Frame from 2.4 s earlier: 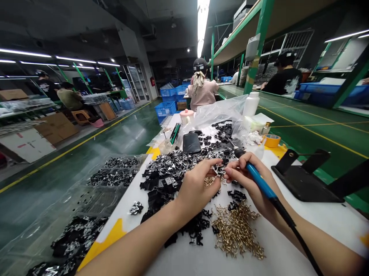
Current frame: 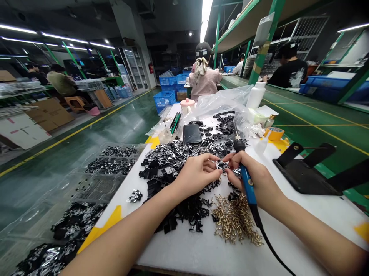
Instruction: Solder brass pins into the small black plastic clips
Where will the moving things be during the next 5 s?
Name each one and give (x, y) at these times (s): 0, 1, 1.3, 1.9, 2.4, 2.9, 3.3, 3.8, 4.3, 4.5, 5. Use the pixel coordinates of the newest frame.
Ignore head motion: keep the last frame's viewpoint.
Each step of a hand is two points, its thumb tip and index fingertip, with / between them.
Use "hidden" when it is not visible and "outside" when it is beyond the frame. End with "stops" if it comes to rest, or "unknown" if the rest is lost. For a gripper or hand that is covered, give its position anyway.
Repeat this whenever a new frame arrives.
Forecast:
blue soldering iron: (246, 176) (244, 177) (244, 177) (243, 180) (246, 179) (245, 181) (246, 183) (247, 185) (243, 182) (249, 176) (261, 171)
left hand: (222, 173)/(223, 163) (224, 167)/(223, 160) (217, 163)/(221, 161) (219, 165)/(220, 160) (218, 165)/(220, 160) (220, 166)/(220, 162) (218, 165)/(220, 160) (218, 167)/(219, 164) (214, 167)/(219, 161) (214, 168)/(221, 157) (218, 172)/(231, 167)
right hand: (229, 171)/(238, 172) (228, 170)/(234, 172) (228, 170)/(234, 173) (227, 172)/(232, 175) (228, 170)/(234, 174) (229, 171)/(232, 176) (228, 172)/(232, 176) (229, 174)/(233, 179) (227, 175)/(232, 177) (228, 171)/(238, 170) (231, 173)/(245, 165)

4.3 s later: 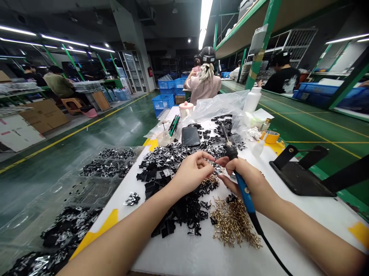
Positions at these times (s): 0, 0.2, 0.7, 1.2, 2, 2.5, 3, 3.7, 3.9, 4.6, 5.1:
blue soldering iron: (242, 183) (246, 177) (259, 172) (270, 169) (269, 177) (273, 169) (276, 170) (272, 172) (273, 172) (274, 171) (263, 170)
small black plastic clip: (217, 168) (219, 165) (225, 170) (205, 154) (197, 151) (200, 153) (198, 153) (201, 154) (201, 154) (202, 153) (221, 163)
left hand: (213, 169)/(217, 163) (213, 169)/(220, 159) (217, 174)/(229, 168) (209, 159)/(207, 147) (200, 156)/(201, 146) (201, 157)/(201, 149) (200, 158)/(201, 148) (203, 159)/(205, 150) (203, 160)/(204, 151) (203, 158)/(204, 151) (216, 168)/(221, 165)
right hand: (225, 176)/(231, 178) (226, 172)/(236, 171) (229, 174)/(243, 166) (249, 154)/(237, 151) (241, 165)/(235, 168) (246, 160)/(239, 162) (247, 160)/(240, 162) (245, 162)/(238, 165) (246, 161)/(238, 164) (248, 160)/(240, 163) (237, 157)/(242, 163)

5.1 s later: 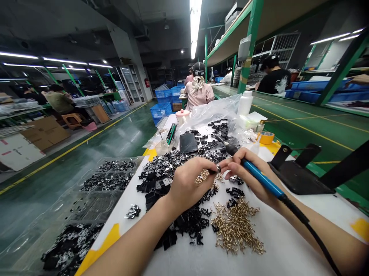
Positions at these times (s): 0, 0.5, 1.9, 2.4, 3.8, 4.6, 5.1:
blue soldering iron: (257, 173) (253, 175) (240, 187) (238, 192) (237, 196) (231, 190) (230, 184)
small black plastic clip: hidden hidden hidden hidden hidden (196, 170) (208, 170)
left hand: (213, 175)/(217, 172) (214, 178)/(222, 174) (179, 194)/(191, 189) (189, 175)/(199, 174) (196, 178)/(204, 173) (206, 172)/(207, 171) (208, 171)/(208, 169)
right hand: (231, 163)/(237, 167) (226, 173)/(239, 170) (227, 180)/(233, 183) (224, 185)/(230, 188) (224, 188)/(228, 192) (221, 184)/(221, 188) (218, 178)/(220, 180)

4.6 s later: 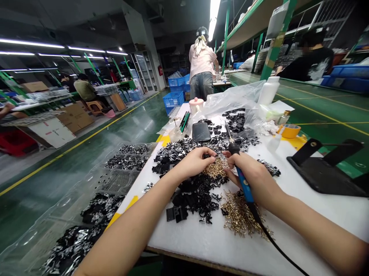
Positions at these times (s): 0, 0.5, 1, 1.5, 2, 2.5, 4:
blue soldering iron: (242, 178) (242, 172) (249, 176) (251, 176) (251, 174) (253, 165) (254, 175)
small black plastic clip: (208, 156) (220, 157) (225, 159) (223, 157) (218, 154) (213, 152) hidden
left hand: (217, 159)/(218, 159) (219, 158)/(220, 157) (224, 161)/(228, 153) (225, 162)/(226, 154) (219, 156)/(220, 150) (214, 152)/(216, 149) (191, 153)/(196, 151)
right hand: (232, 172)/(233, 175) (230, 165)/(232, 167) (231, 168)/(237, 169) (234, 167)/(239, 169) (235, 166)/(240, 167) (235, 158)/(241, 159) (234, 164)/(243, 169)

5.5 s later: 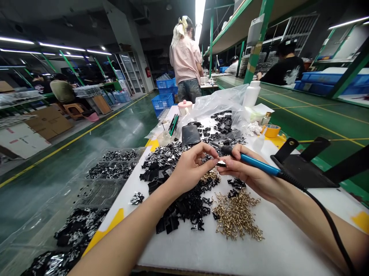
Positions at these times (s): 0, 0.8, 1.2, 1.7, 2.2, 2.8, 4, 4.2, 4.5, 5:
blue soldering iron: (254, 163) (247, 174) (248, 174) (239, 181) (240, 178) (241, 178) (240, 186) (247, 172) (249, 170) (269, 165)
small black plastic clip: (221, 163) (219, 162) (219, 160) (217, 167) (218, 164) (218, 163) (215, 168) (219, 162) (217, 162) (201, 151)
left hand: (219, 160)/(216, 159) (221, 163)/(216, 158) (217, 160)/(216, 159) (215, 168)/(220, 156) (217, 165)/(219, 151) (219, 165)/(219, 151) (215, 159)/(219, 159) (221, 168)/(223, 152) (219, 168)/(222, 160) (204, 156)/(201, 149)
right hand: (228, 161)/(240, 159) (224, 169)/(235, 169) (226, 168)/(236, 168) (226, 173)/(227, 176) (228, 170)/(229, 175) (229, 170)/(229, 175) (228, 173)/(228, 180) (227, 166)/(236, 167) (226, 165)/(238, 165) (241, 152)/(235, 151)

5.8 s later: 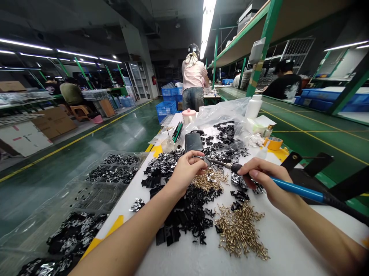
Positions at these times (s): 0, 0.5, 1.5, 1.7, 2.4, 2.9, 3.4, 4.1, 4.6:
blue soldering iron: (278, 183) (277, 181) (279, 182) (278, 182) (275, 186) (278, 188) (274, 190) (267, 202) (269, 184)
left hand: (208, 165)/(205, 157) (208, 164)/(204, 158) (208, 166)/(205, 158) (208, 166)/(205, 158) (209, 165)/(203, 158) (207, 162)/(201, 156) (207, 162)/(199, 157) (207, 163)/(196, 159) (210, 163)/(205, 160)
right hand: (249, 170)/(242, 176) (248, 169)/(242, 174) (248, 171)/(242, 176) (248, 171)/(242, 177) (245, 175)/(239, 180) (247, 176)/(239, 181) (245, 178)/(237, 183) (241, 188)/(232, 192) (244, 167)/(237, 161)

